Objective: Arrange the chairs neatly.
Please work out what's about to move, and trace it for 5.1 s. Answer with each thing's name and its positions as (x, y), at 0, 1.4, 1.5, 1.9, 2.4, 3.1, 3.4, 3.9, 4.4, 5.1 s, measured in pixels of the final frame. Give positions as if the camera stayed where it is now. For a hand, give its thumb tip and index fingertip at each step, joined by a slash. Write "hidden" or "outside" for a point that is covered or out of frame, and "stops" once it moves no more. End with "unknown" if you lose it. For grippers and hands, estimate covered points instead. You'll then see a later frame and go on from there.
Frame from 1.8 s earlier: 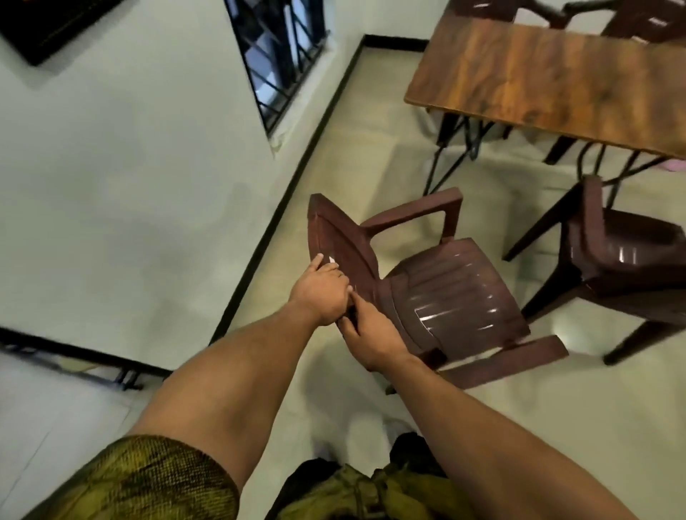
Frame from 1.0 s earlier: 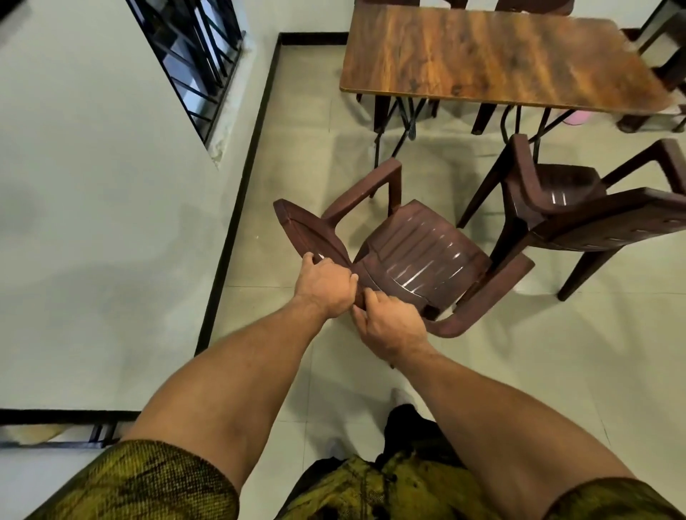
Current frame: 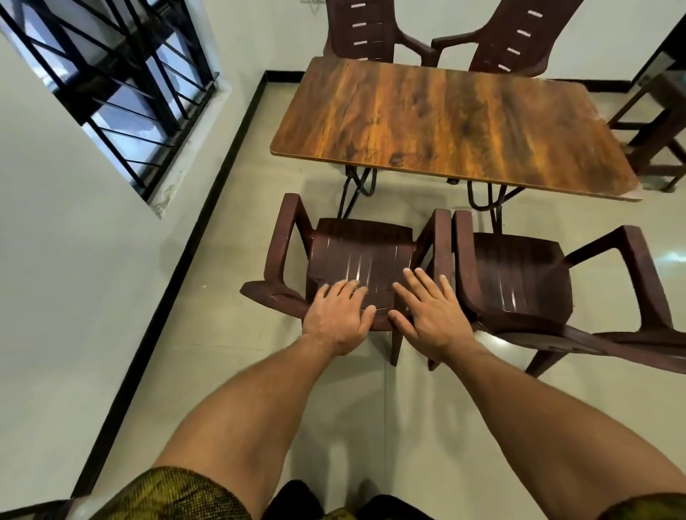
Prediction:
maroon plastic armchair: (531, 295) (531, 295) (531, 295) (531, 295) (531, 295) (531, 295) (531, 295) (531, 295) (531, 295) (523, 279)
left hand: (372, 304)/(364, 285) (373, 296)/(342, 260) (373, 297)/(340, 263) (373, 293)/(353, 283) (526, 299)/(503, 276) outside/(622, 325) (674, 339)/(604, 298) (675, 338)/(604, 299) (630, 311)/(581, 282) (433, 295)/(429, 294)
right hand: (391, 307)/(397, 279) (379, 297)/(387, 279) (378, 299)/(388, 280) (382, 298)/(391, 271) (538, 312)/(545, 288) outside outside/(668, 305) outside/(671, 302) (629, 332)/(613, 296) (574, 314)/(559, 306)

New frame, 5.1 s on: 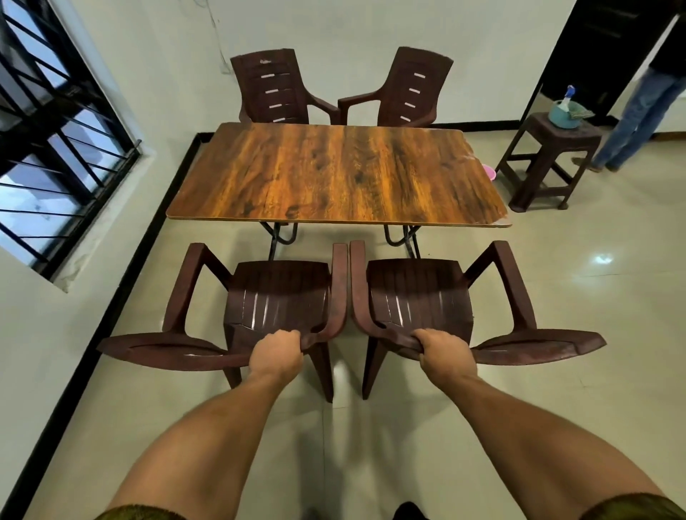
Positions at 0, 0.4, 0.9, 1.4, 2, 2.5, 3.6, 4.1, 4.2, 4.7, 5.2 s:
left hand: (295, 347)/(294, 347) (300, 343)/(303, 344) (316, 346)/(310, 337) (271, 354)/(263, 341) (159, 339)/(158, 339) (132, 297)/(133, 292) (136, 205)/(158, 191) (185, 163)/(208, 160) (191, 157)/(213, 157) (203, 152)/(226, 152) (197, 159)/(224, 159)
right hand: (422, 347)/(412, 341) (421, 355)/(409, 345) (397, 363)/(406, 327) (283, 358)/(291, 318) (165, 339)/(184, 325) (139, 292)/(158, 288) (148, 199)/(169, 191) (184, 168)/(206, 164) (186, 170)/(210, 160) (193, 174)/(214, 154) (187, 179)/(210, 159)

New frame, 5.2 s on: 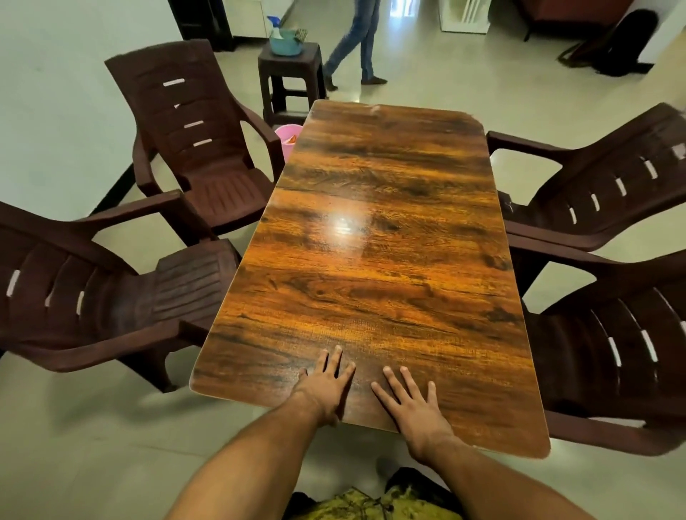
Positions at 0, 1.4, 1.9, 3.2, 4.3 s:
maroon plastic armchair: (113, 295) (113, 295) (113, 295) (65, 269) (92, 234)
left hand: (334, 422)/(350, 360) (93, 375)/(97, 338) outside outside outside/(32, 205)
right hand: (426, 426)/(376, 377) (101, 360)/(103, 331) outside outside outside

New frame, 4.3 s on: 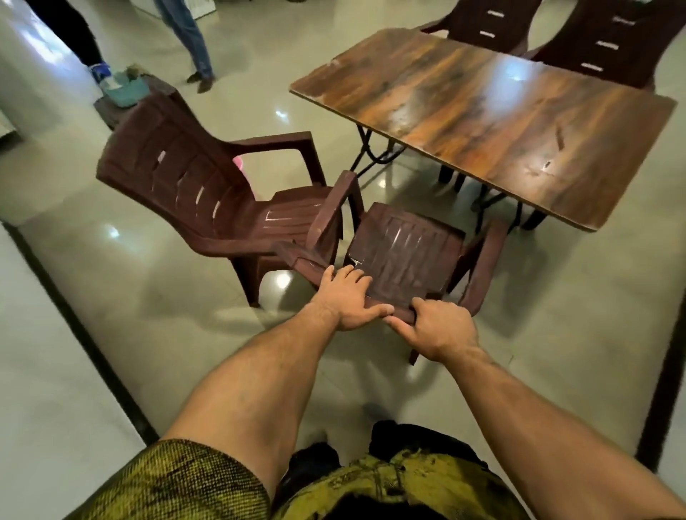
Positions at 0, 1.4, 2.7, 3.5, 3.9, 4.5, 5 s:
maroon plastic armchair: (399, 263) (439, 265) (435, 260) (446, 263) stops
maroon plastic armchair: (247, 209) (247, 209) (247, 209) (247, 209) (253, 212) (259, 206) (265, 200)
left hand: (390, 303)/(367, 274) (402, 294)/(390, 270) (363, 239)/(370, 223) (151, 143)/(164, 139) (116, 139)/(129, 140) (121, 135)/(130, 142) (132, 134)/(138, 140)
right hand: (385, 317)/(417, 316) (417, 299)/(442, 278) (363, 237)/(385, 221) (141, 153)/(160, 144) (97, 151)/(119, 149) (104, 156)/(128, 148) (119, 159)/(140, 145)

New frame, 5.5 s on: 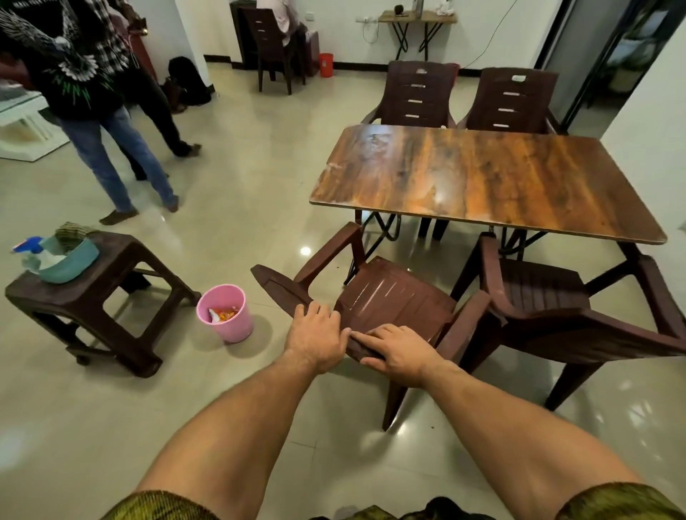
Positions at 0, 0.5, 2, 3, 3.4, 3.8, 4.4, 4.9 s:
maroon plastic armchair: (381, 309) (415, 303) (407, 290) (401, 290) (400, 290) (397, 290) stops
left hand: (348, 325)/(330, 322) (473, 341)/(454, 332) (384, 300)/(388, 301) (382, 299)/(385, 299) (372, 297)/(376, 300) (368, 299)/(375, 299) (423, 291)/(405, 270) (597, 317)/(574, 286)
right hand: (360, 355)/(351, 326) (512, 344)/(500, 322) (475, 310)/(450, 301) (471, 310)/(447, 298) (460, 309)/(438, 297) (456, 309)/(435, 296) (445, 301)/(452, 279) (606, 307)/(612, 287)

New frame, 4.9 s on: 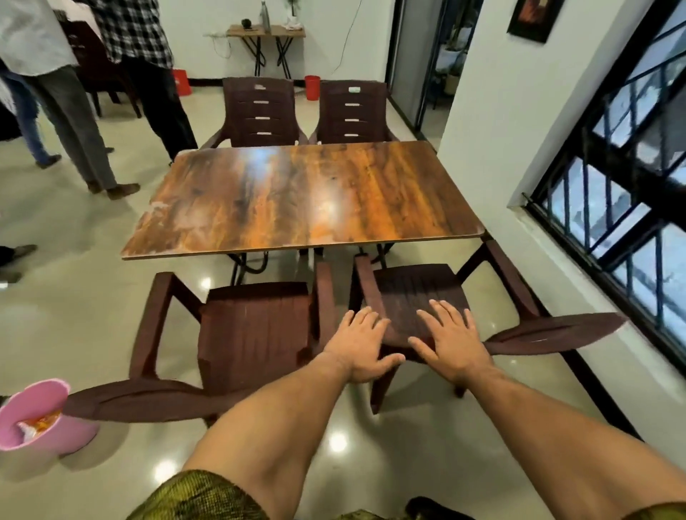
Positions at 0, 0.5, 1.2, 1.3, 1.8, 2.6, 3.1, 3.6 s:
maroon plastic armchair: (434, 308) (445, 315) (427, 319) (427, 319) (431, 320) (424, 323) (411, 329) (390, 343)
maroon plastic armchair: (244, 348) (244, 348) (244, 348) (244, 348) (244, 348) (251, 341) (239, 347) (218, 352)
left hand: (402, 354)/(386, 317) (467, 345)/(464, 343) (411, 362)/(414, 361) (412, 362)/(415, 361) (405, 359)/(408, 355) (294, 375)/(290, 340) (275, 384)/(281, 378) (258, 391)/(242, 376)
right hand: (411, 337)/(420, 309) (542, 350)/(526, 346) (496, 362)/(477, 359) (494, 361)/(475, 358) (487, 363)/(466, 358) (417, 373)/(402, 342) (419, 370)/(396, 351) (257, 394)/(262, 360)

